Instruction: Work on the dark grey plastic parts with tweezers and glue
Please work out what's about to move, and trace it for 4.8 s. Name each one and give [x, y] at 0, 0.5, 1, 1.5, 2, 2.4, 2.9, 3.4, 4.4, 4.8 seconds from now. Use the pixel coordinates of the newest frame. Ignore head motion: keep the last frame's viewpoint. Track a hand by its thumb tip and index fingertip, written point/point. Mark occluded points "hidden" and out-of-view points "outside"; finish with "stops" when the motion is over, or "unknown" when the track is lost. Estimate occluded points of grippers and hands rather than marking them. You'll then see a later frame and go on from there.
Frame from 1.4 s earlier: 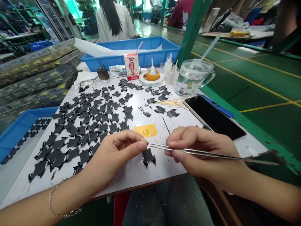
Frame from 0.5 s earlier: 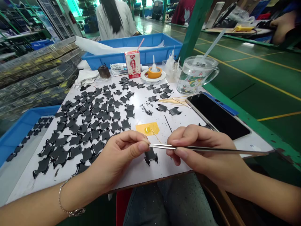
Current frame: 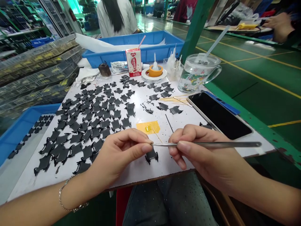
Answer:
long metal tweezers: [207, 144] [198, 144] [190, 131] [187, 131] [186, 128] [191, 135] [190, 137] [188, 139] [185, 139] [184, 143]
dark grey plastic part: [151, 156] [151, 156] [151, 156] [151, 156] [151, 156] [143, 142] stops
tiny black plastic piece: [152, 144] [155, 151] [150, 128] [149, 128] [149, 128] [149, 139] [149, 142] stops
left hand: [153, 146]/[148, 145] [156, 157]/[161, 151] [145, 150]/[154, 156] [158, 176]/[160, 188] [148, 171]/[155, 163] [140, 162]/[151, 155] [143, 165]/[152, 155] [143, 166]/[152, 155] [145, 170]/[154, 158] [146, 164]/[155, 158]
right hand: [174, 144]/[182, 148] [170, 145]/[179, 151] [161, 131]/[166, 133] [159, 130]/[162, 133] [159, 128]/[164, 131] [162, 138]/[171, 141] [161, 147]/[167, 144] [161, 146]/[168, 145] [161, 148]/[166, 146] [160, 152]/[165, 148]

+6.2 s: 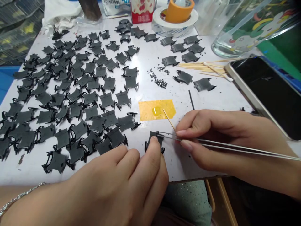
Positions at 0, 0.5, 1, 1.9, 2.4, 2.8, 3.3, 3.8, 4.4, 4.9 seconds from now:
long metal tweezers: [230, 147] [227, 144] [226, 147] [222, 155] [256, 146] [292, 136] hidden [215, 141] [219, 140] [219, 140]
dark grey plastic part: [155, 141] [155, 142] [155, 141] [154, 147] [158, 142] [143, 68] hidden hidden [142, 59] [142, 59]
dark grey plastic part: [170, 61] [170, 61] [170, 61] [170, 61] [170, 61] [170, 61] [170, 61] [196, 26] [175, 99] [157, 165]
wooden toothpick: [170, 122] [170, 122] [170, 122] [170, 122] [170, 122] [170, 122] [170, 122] [170, 122] [175, 113] [178, 105]
left hand: [151, 180]/[165, 156] [154, 185]/[165, 156] [157, 181]/[163, 160] [149, 169]/[156, 166] [157, 179]/[158, 157] [138, 67]/[138, 71] [169, 54]/[166, 47] [180, 52]/[176, 43] [155, 161]/[157, 161] [161, 171]/[164, 169]
right hand: [177, 147]/[187, 144] [180, 142]/[190, 144] [179, 146]/[191, 148] [184, 144]/[192, 149] [207, 134]/[228, 123] [226, 106]/[223, 103] [240, 112]/[230, 117] [221, 121]/[196, 125] [194, 131]/[183, 124] [186, 134]/[172, 135]

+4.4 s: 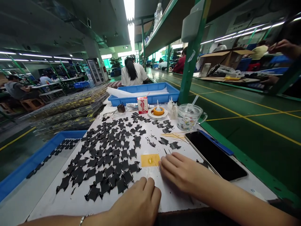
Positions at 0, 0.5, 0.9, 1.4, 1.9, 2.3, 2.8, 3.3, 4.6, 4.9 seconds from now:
dark grey plastic part: [153, 152] [149, 189] [149, 188] [149, 184] [150, 186] [149, 184] [149, 185] [149, 186] [150, 178] [153, 182]
wooden toothpick: [159, 164] [159, 158] [159, 154] [159, 155] [158, 170] [156, 172] [161, 172] [161, 177] [156, 167] [156, 167]
left hand: [150, 198]/[151, 199] [151, 198]/[153, 199] [154, 198]/[156, 195] [150, 200]/[152, 198] [151, 211]/[155, 201] [151, 208]/[153, 198] [151, 210]/[154, 198] [152, 213]/[154, 198] [147, 191]/[156, 191] [144, 204]/[162, 200]
right hand: [166, 171]/[163, 168] [156, 168]/[153, 171] [151, 155]/[155, 156] [153, 156]/[158, 156] [152, 172]/[155, 171] [150, 173]/[153, 174] [155, 171]/[159, 172] [155, 178]/[160, 179] [167, 153]/[163, 151] [167, 151]/[162, 150]

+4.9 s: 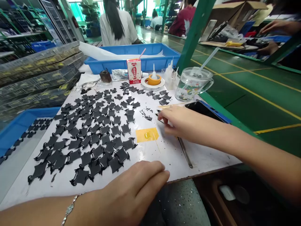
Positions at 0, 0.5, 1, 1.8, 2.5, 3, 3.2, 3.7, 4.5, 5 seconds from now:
dark grey plastic part: [154, 159] [162, 168] [152, 156] [153, 160] [153, 160] [153, 160] [153, 160] [155, 160] [154, 159] [151, 152]
left hand: [148, 187]/[167, 178] [163, 168]/[158, 173] [159, 155]/[149, 160] [159, 163]/[148, 164] [158, 162]/[148, 164] [157, 162]/[147, 163] [158, 164]/[147, 166] [159, 165]/[149, 168] [158, 164]/[150, 166] [155, 151]/[149, 158]
right hand: [167, 124]/[160, 123] [167, 132]/[166, 136] [154, 156]/[156, 157] [157, 157]/[161, 160] [157, 154]/[159, 160] [157, 155]/[161, 160] [157, 160]/[162, 161] [156, 163]/[169, 162] [156, 157]/[154, 150] [158, 144]/[161, 156]

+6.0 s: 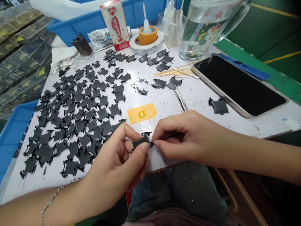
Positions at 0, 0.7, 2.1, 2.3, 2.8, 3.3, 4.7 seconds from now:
long metal tweezers: [184, 107] [184, 107] [184, 107] [184, 107] [184, 107] [189, 117] [220, 152]
dark grey plastic part: [142, 142] [143, 143] [150, 143] [146, 143] [153, 153] [148, 149] [150, 147]
thin black stick with yellow end: [170, 135] [171, 136] [164, 133] [169, 128] [169, 115] stops
left hand: [153, 140]/[139, 146] [153, 142]/[141, 146] [153, 136]/[148, 143] [147, 133]/[143, 139] [145, 150]/[152, 159] [151, 153]/[150, 151] [155, 190]/[160, 163]
right hand: [157, 147]/[158, 152] [158, 148]/[160, 153] [155, 154]/[163, 152] [157, 159]/[158, 149] [168, 95]/[158, 78] [191, 98]/[189, 108] [173, 152]/[184, 157]

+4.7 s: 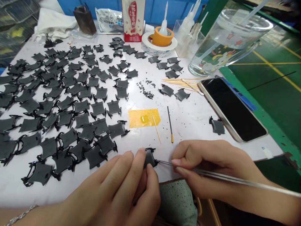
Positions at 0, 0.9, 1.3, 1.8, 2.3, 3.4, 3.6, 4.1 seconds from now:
long metal tweezers: [228, 178] [217, 123] [196, 109] [203, 109] [189, 106] [189, 101] [187, 101] [211, 142]
dark grey plastic part: [150, 158] [155, 166] [154, 166] [152, 166] [153, 166] [152, 165] [152, 165] [148, 175]
left hand: [152, 212]/[160, 179] [142, 164]/[155, 172] [138, 168]/[163, 173] [141, 176]/[144, 186] [140, 174]/[147, 183] [142, 174]/[146, 184] [141, 173]/[146, 183] [136, 160]/[157, 158]
right hand: [175, 168]/[189, 176] [175, 119]/[175, 111] [165, 103]/[165, 104] [168, 102]/[169, 103] [158, 100]/[158, 102] [158, 99]/[159, 99] [157, 99]/[158, 100] [170, 124]/[165, 121]

